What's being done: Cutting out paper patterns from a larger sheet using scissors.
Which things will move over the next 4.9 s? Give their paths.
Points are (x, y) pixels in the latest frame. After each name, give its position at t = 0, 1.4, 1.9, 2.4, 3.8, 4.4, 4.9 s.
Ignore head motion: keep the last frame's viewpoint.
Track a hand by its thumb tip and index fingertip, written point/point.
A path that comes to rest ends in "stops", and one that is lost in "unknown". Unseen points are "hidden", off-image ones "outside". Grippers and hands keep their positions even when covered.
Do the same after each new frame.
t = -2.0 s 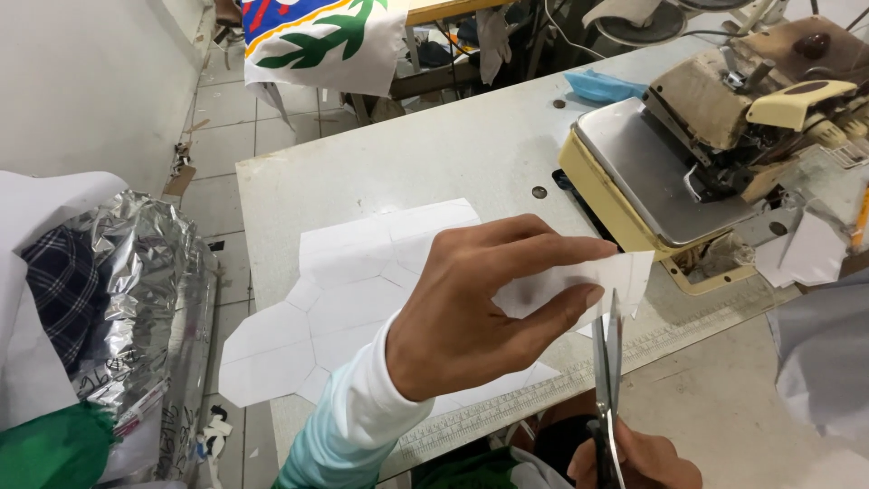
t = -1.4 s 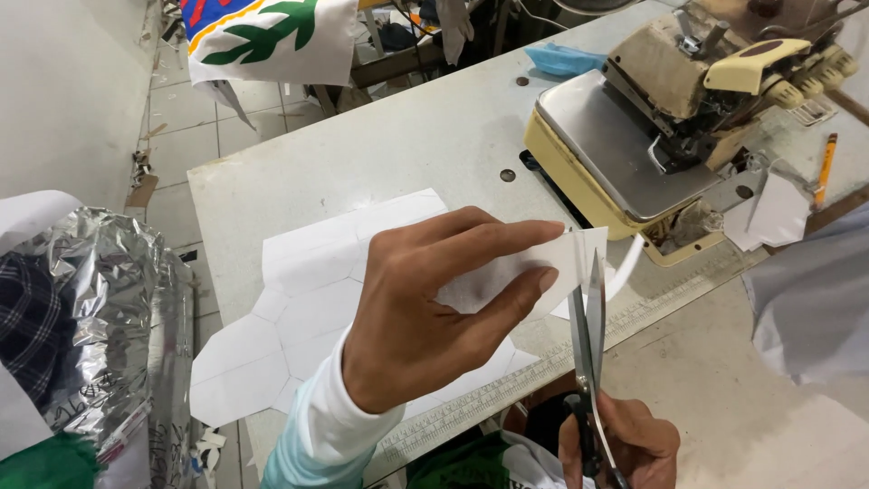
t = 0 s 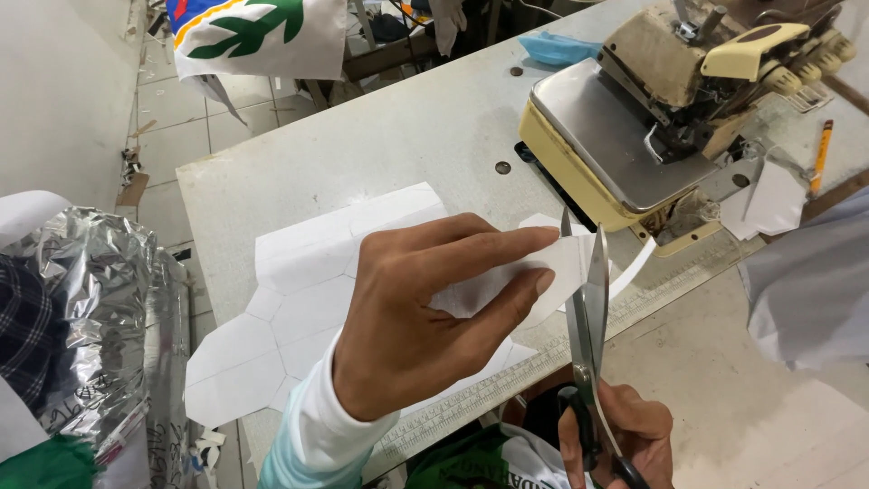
black-handled metal scissors: (585, 375) (591, 370) (590, 371) (590, 370) (592, 376) (592, 375) (674, 284)
narrow half-octagon white paper piece: (509, 278) (521, 293) (521, 295) (519, 291) (516, 296) (522, 302) (592, 383)
left hand: (549, 273)/(554, 232) (566, 287)/(566, 248) (566, 287)/(567, 247) (565, 285)/(565, 246) (563, 287)/(563, 247) (565, 290)/(570, 252) (601, 382)/(644, 361)
right hand: (618, 479)/(601, 384) (611, 473)/(602, 371) (604, 475)/(600, 375) (596, 476)/(602, 383) (590, 479)/(606, 386) (583, 472)/(607, 384) (650, 406)/(687, 285)

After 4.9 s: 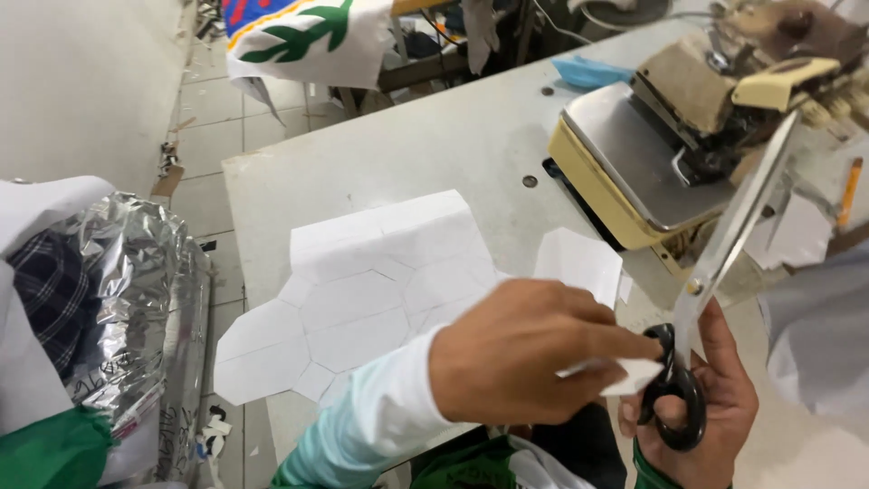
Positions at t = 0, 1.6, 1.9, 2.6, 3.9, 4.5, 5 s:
black-handled metal scissors: (694, 292) (604, 342) (605, 341) (680, 299) (625, 335) (601, 361) (611, 354)
narrow half-octagon white paper piece: (611, 374) (498, 221) (483, 259) hidden (534, 196) (525, 193) (521, 195)
left hand: (620, 372)/(662, 356) (489, 191)/(485, 184) (523, 237)/(499, 188) (629, 404)/(656, 360) (569, 233)/(540, 197) (595, 255)/(536, 145) (597, 260)/(539, 142)
right hand: (665, 400)/(706, 297) (588, 423)/(583, 336) (619, 375)/(594, 351) (687, 319)/(678, 285) (623, 440)/(639, 334) (622, 401)/(591, 388) (625, 454)/(624, 357)

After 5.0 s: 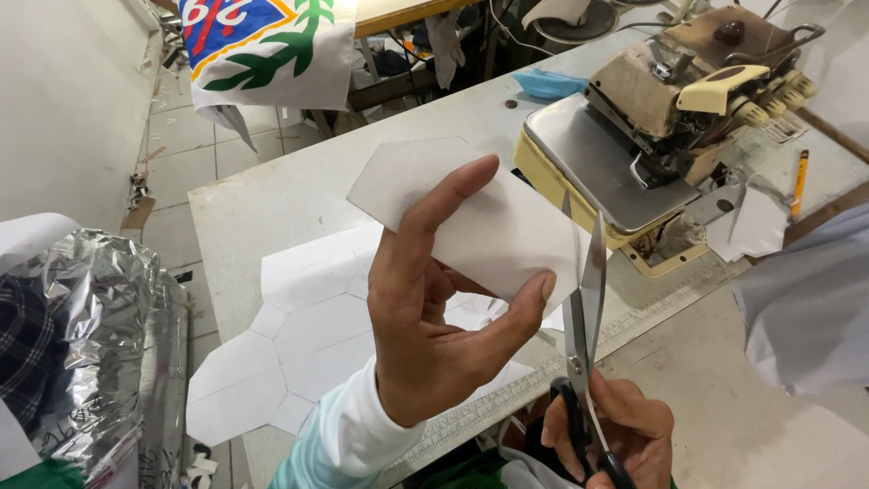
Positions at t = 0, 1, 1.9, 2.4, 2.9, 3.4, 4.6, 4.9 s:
black-handled metal scissors: (578, 365) (582, 371) (589, 380) (591, 382) (604, 373) (662, 328) (606, 314) (635, 327)
narrow half-octagon white paper piece: (468, 221) (465, 228) (468, 233) (472, 235) (486, 237) (519, 225) (413, 293) (413, 293)
left hand: (547, 279)/(480, 170) (552, 285)/(477, 179) (557, 291)/(479, 187) (563, 294)/(483, 190) (553, 298)/(477, 172) (527, 285)/(479, 140) (421, 268)/(424, 228) (407, 250)/(408, 209)
right hand: (597, 466)/(592, 367) (595, 466)/(598, 371) (594, 475)/(607, 380) (596, 476)/(608, 386) (592, 471)/(619, 374) (613, 409)/(648, 320) (585, 338)/(606, 321) (587, 330)/(629, 320)

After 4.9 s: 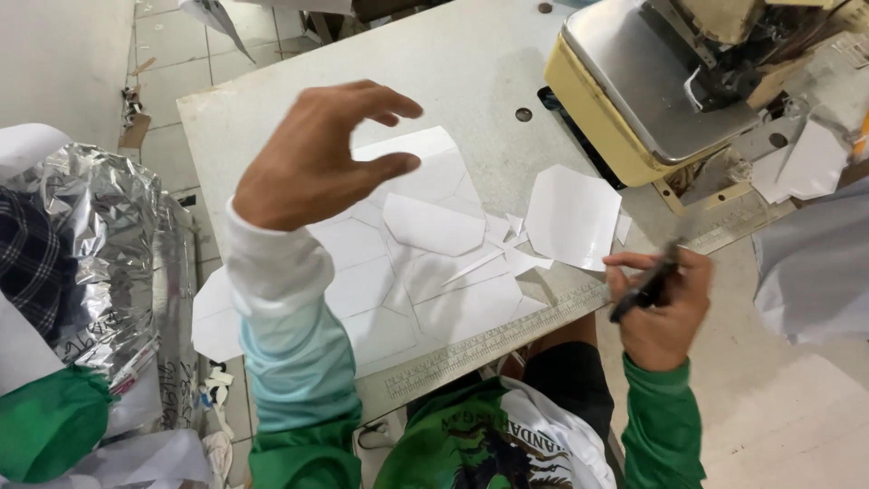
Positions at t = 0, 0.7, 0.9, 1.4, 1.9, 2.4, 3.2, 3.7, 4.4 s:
black-handled metal scissors: (665, 268) (650, 271) (668, 295) outside (844, 262) (592, 328) (648, 320) (635, 318) (642, 321)
wide octagonal white paper piece with pencil line: (573, 217) (573, 217) (566, 259) (639, 261) (578, 190) (515, 191) (524, 215) (551, 227) (561, 226)
left hand: (420, 168)/(422, 120) (501, 275)/(518, 237) (499, 235)/(506, 217) (620, 286)/(650, 134) (593, 186)/(598, 89) (511, 169)/(505, 162) (545, 223)/(554, 157) (574, 228)/(599, 172) (578, 242)/(613, 187)
right hand: (610, 269)/(660, 260) (594, 316)/(648, 297) (602, 314)/(650, 311) (719, 294)/(782, 286) (688, 293)/(755, 279) (587, 397)/(598, 313) (665, 389)/(628, 337) (650, 423)/(646, 323) (665, 408)/(664, 339)

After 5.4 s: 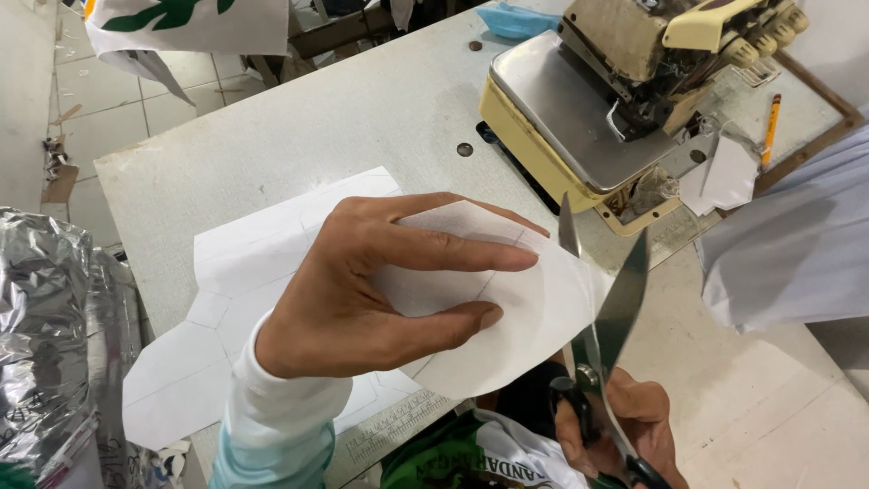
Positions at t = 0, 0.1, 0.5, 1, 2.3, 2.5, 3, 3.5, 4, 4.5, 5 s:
left hand: (503, 311)/(526, 260) (505, 312)/(528, 259) (506, 313)/(531, 265) (505, 314)/(530, 262) (507, 315)/(530, 262) (504, 314)/(529, 263) (508, 318)/(531, 266) (508, 322)/(534, 275) stops
right hand: (610, 405)/(569, 391) (610, 393)/(576, 404) (635, 466)/(610, 389) (631, 488)/(607, 387) (625, 488)/(611, 388) (626, 487)/(611, 389) outside/(610, 388) outside/(610, 391) (610, 487)/(612, 385) (607, 480)/(603, 379) (591, 478)/(605, 387)

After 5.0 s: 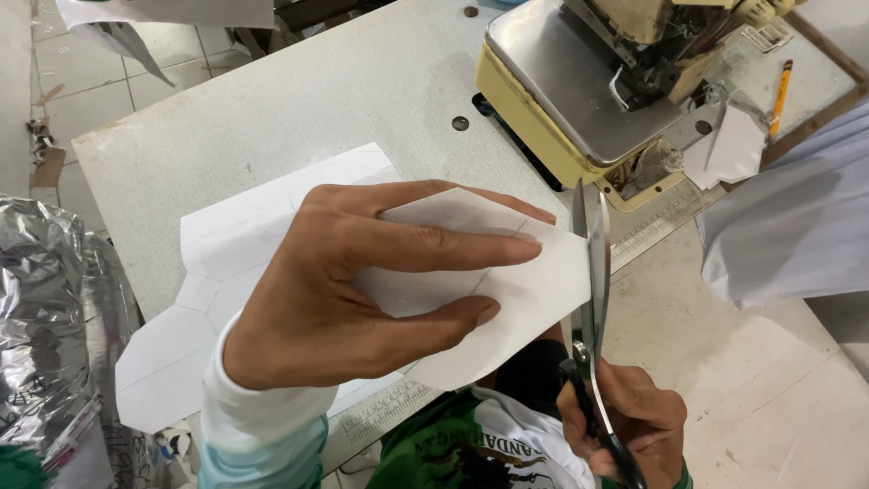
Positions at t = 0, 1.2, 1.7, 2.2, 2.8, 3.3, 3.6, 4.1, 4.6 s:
black-handled metal scissors: (585, 355) (703, 223) (722, 244) (715, 224) (789, 209) (550, 314) (570, 337) (557, 371) (554, 375)
wide octagonal white paper piece with pencil line: (478, 287) (571, 284) (563, 290) (556, 309) (590, 207) (435, 66) (423, 69) (476, 96) (465, 102)
left hand: (502, 302)/(529, 252) (584, 294)/(579, 180) (566, 331)/(566, 160) (533, 267)/(537, 174) (541, 241)/(557, 222) (426, 147)/(406, 64) (428, 169)/(387, 58) (473, 213)/(436, 103) (468, 219)/(423, 101)
right hand: (589, 456)/(604, 365) (635, 327)/(661, 234) (629, 311)/(678, 250) (634, 326)/(664, 239) (660, 290)/(725, 211) (562, 392)/(551, 308) (584, 417)/(580, 348) (574, 392)/(556, 407) (573, 436)/(572, 384)

